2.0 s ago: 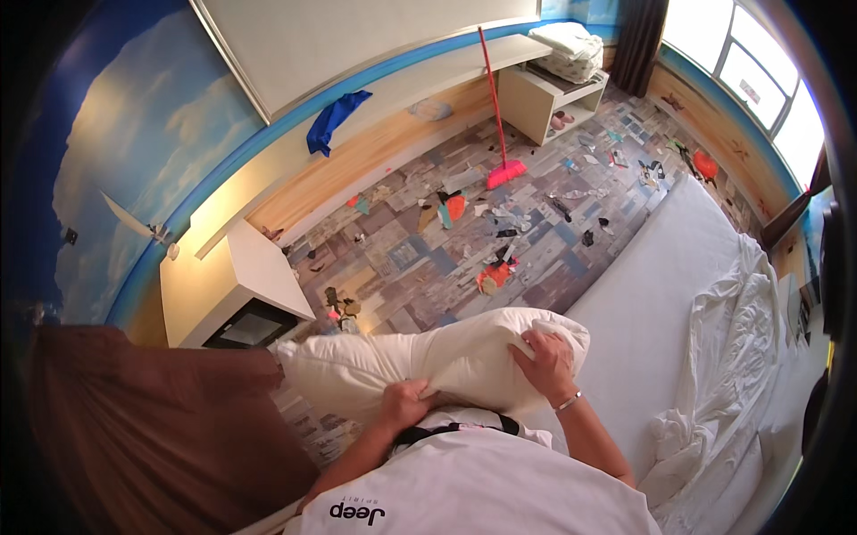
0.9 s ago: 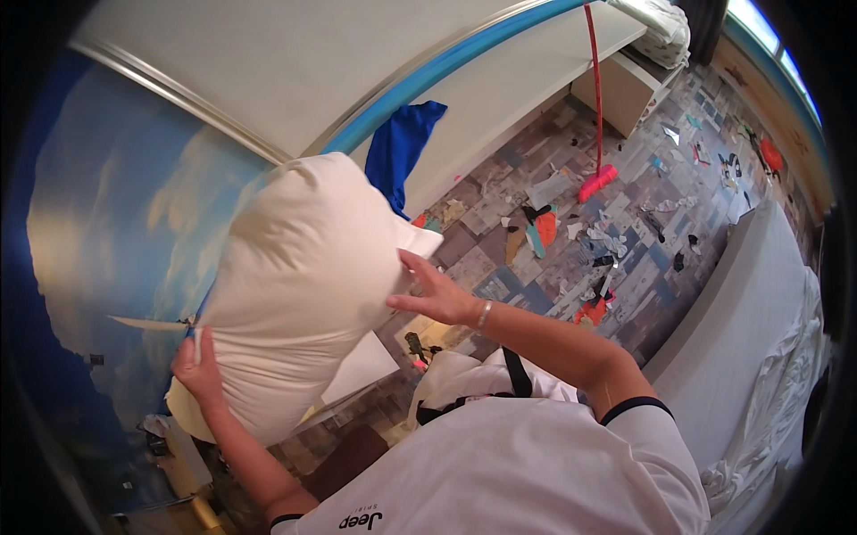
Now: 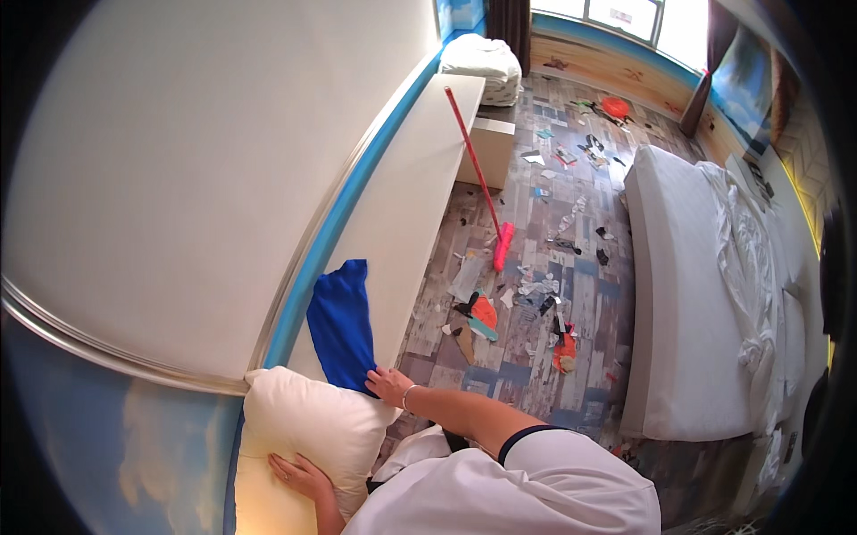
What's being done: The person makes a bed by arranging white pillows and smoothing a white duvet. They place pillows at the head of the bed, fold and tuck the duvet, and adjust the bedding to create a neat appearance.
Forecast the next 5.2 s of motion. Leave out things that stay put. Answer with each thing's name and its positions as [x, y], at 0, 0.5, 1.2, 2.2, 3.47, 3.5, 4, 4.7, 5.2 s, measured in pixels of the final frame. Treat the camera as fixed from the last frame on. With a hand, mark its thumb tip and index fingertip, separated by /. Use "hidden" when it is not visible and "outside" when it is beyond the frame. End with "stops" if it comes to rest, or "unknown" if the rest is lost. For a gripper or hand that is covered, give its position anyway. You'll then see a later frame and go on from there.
cream-white pillow: [308, 441] [418, 476] stops
blue cloth: [343, 325] [383, 373] [562, 299] [465, 79] hidden hidden hidden hidden hidden
left hand: [295, 456]/[271, 455] [407, 394]/[400, 374] [549, 337]/[539, 318] [448, 97]/[445, 104] [585, 139]/[581, 142] [590, 132]/[586, 135] [630, 100]/[630, 103] [625, 105]/[622, 105] [679, 136]/[677, 138]
right hand: [382, 395]/[368, 382] [413, 393]/[403, 384] [557, 329]/[557, 324] [601, 238]/[600, 242] [650, 182]/[649, 187] [649, 180]/[648, 184] [647, 172]/[646, 174] [675, 138]/[675, 141] [691, 156]/[692, 162]

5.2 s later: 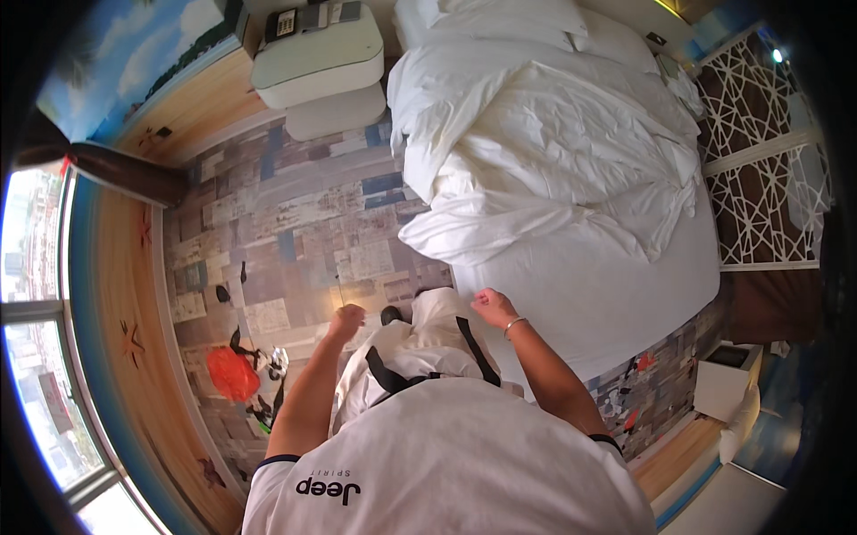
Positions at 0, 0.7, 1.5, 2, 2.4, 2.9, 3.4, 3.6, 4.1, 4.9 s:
white duvet with cover: [542, 147] [535, 159] [562, 144] [559, 133] [553, 141] [551, 143] [557, 142] [554, 134] [539, 143] [543, 160]
left hand: [361, 310]/[363, 312] [353, 228]/[350, 233] [492, 103]/[503, 100] outside/[565, 7] [549, 103]/[553, 84] [435, 147]/[434, 134] [492, 105]/[499, 104] [520, 134]/[527, 133] [500, 169]/[499, 144] [518, 153]/[518, 154]
right hand: [472, 303]/[478, 295] [456, 206]/[462, 208] [514, 159]/[526, 149] [532, 83]/[570, 76] [532, 131]/[528, 130] [546, 152]/[544, 145] [608, 186]/[601, 177] [587, 179]/[604, 178] [538, 167]/[548, 152] [538, 230]/[532, 226]

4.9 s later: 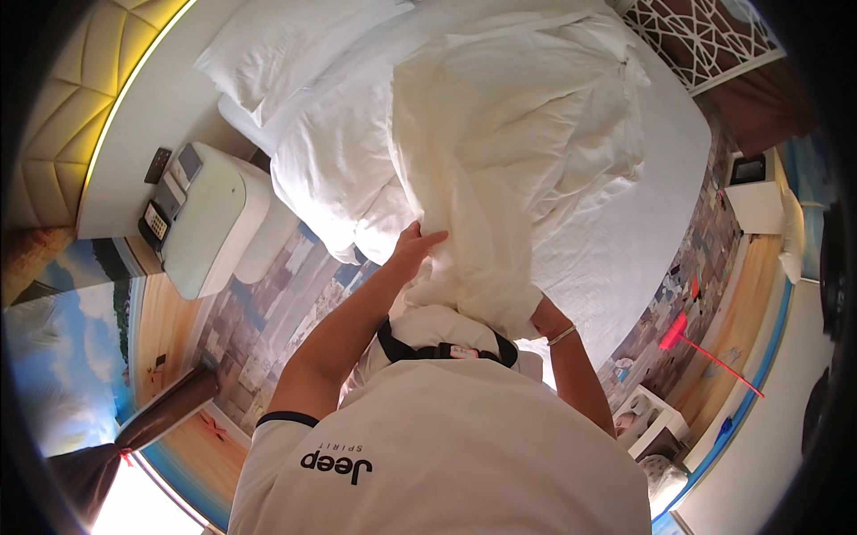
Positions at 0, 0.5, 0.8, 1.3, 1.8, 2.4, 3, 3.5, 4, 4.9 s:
white duvet with cover: [469, 147] [478, 136] [471, 132] [457, 135] [514, 179] [502, 176] [474, 175] [451, 169] [443, 156] [506, 131]
left hand: [444, 232]/[444, 223] [488, 312]/[497, 300] [455, 305]/[461, 291] [441, 294]/[451, 284] [502, 320]/[502, 313] [438, 284]/[434, 279] [412, 242]/[407, 240] [376, 213]/[370, 205] [366, 242]/[359, 230] [416, 186]/[414, 170]
right hand: [513, 295]/[504, 285] [512, 252]/[519, 231] [491, 259]/[495, 253] [526, 270]/[520, 266] [678, 357]/[677, 346] [511, 292]/[525, 276] [385, 270]/[393, 249] [426, 268]/[438, 250] [422, 233]/[425, 232] [570, 285]/[569, 279]

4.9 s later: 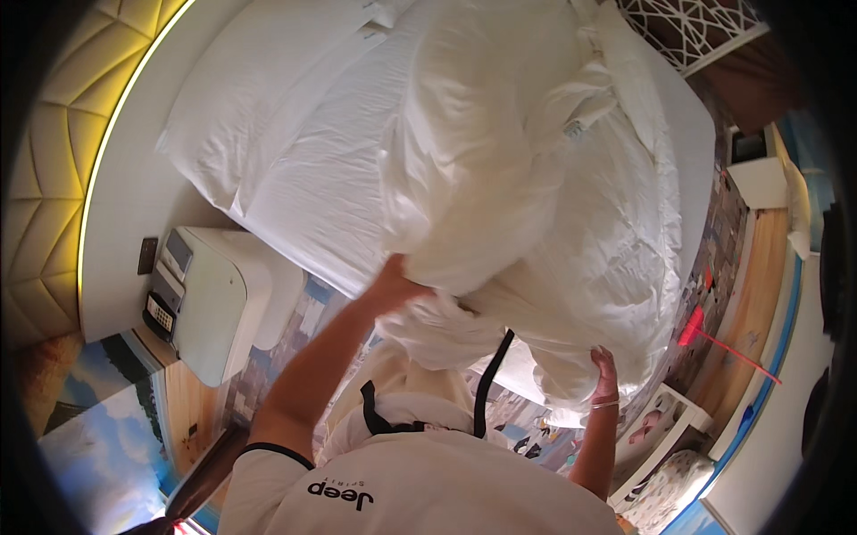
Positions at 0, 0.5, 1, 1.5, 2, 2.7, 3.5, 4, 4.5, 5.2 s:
white duvet with cover: [522, 201] [494, 223] [458, 218] [429, 212] [449, 203] [476, 198] [468, 162] [462, 158] [474, 174] [469, 183]
left hand: [431, 292]/[425, 268] [281, 220]/[276, 198] [318, 288]/[324, 284] [282, 264]/[290, 260] [265, 238]/[266, 233] [368, 253]/[362, 255] [375, 266]/[379, 262] [366, 149]/[347, 131] [400, 154]/[392, 151] [326, 96]/[322, 109]
right hand: [594, 355]/[592, 346] [537, 349]/[548, 337] [401, 312]/[412, 282] [476, 249]/[469, 249] [583, 345]/[570, 340] [416, 263]/[433, 256] [439, 113]/[444, 120] [385, 95]/[396, 92] [407, 158]/[415, 162] [423, 192]/[429, 203]

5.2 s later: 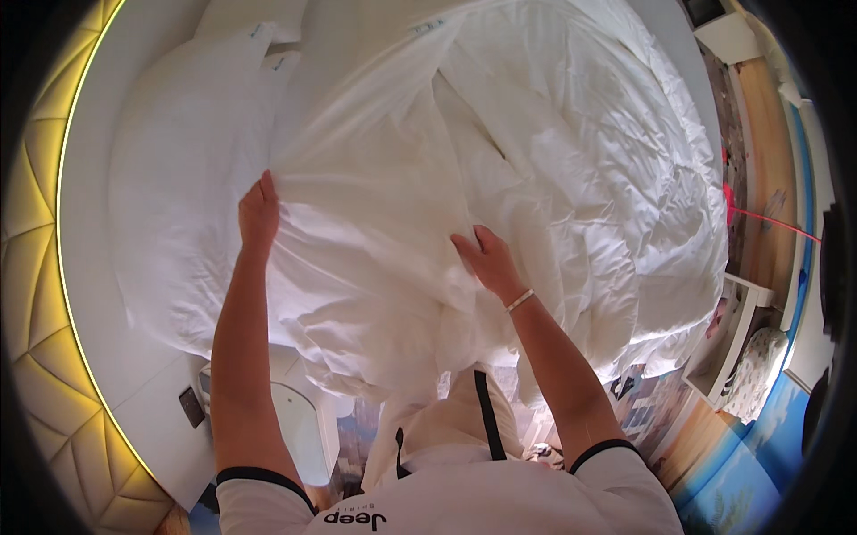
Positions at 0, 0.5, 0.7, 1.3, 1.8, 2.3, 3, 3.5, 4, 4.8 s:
white duvet with cover: [495, 194] [477, 238] [470, 230] [427, 255] [420, 267] [379, 300] [531, 260] [599, 321] [546, 392] [588, 276]
left hand: [270, 177]/[275, 190] [337, 216]/[342, 211] [244, 197]/[242, 190] [310, 323]/[307, 326] [368, 323]/[359, 304] [325, 357]/[321, 344] [419, 250]/[407, 244] [230, 349]/[208, 330] [123, 329]/[115, 314] [347, 345]/[333, 317]
right hand: [457, 240]/[466, 246] [359, 288]/[359, 262] [405, 261]/[424, 210] [530, 164]/[535, 153] [393, 319]/[386, 298] [553, 187]/[544, 177] [506, 270]/[518, 253] [522, 305]/[522, 290] [467, 381]/[480, 358] [520, 374]/[528, 346]

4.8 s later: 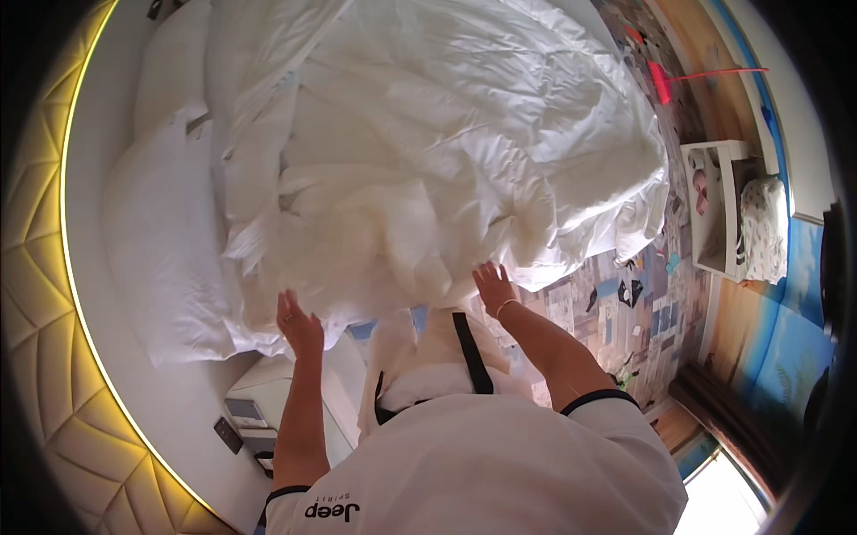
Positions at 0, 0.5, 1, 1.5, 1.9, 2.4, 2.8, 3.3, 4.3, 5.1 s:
white duvet with cover: [435, 167] [468, 118] [389, 120] [285, 137] stops
white pillow in pillowcase: [163, 247] [163, 247] [163, 247] [163, 247] [174, 260] [178, 278] [214, 269] [319, 279] [363, 265] [349, 284]
left hand: [310, 317]/[291, 297] [359, 170]/[357, 173] [366, 201]/[349, 174] [240, 297]/[213, 282] [184, 336]/[198, 335] [217, 328]/[218, 306] [285, 336]/[307, 323] [254, 319]/[246, 312] [405, 293]/[405, 274] [349, 307]/[341, 308]
right hand: [483, 298]/[476, 269] [523, 157]/[523, 156] [443, 177]/[439, 149] [424, 276]/[422, 268] [300, 303]/[301, 296] [207, 248]/[214, 259] [211, 238]/[220, 228] [404, 308]/[372, 303] [417, 306]/[419, 284] [467, 311]/[469, 295]

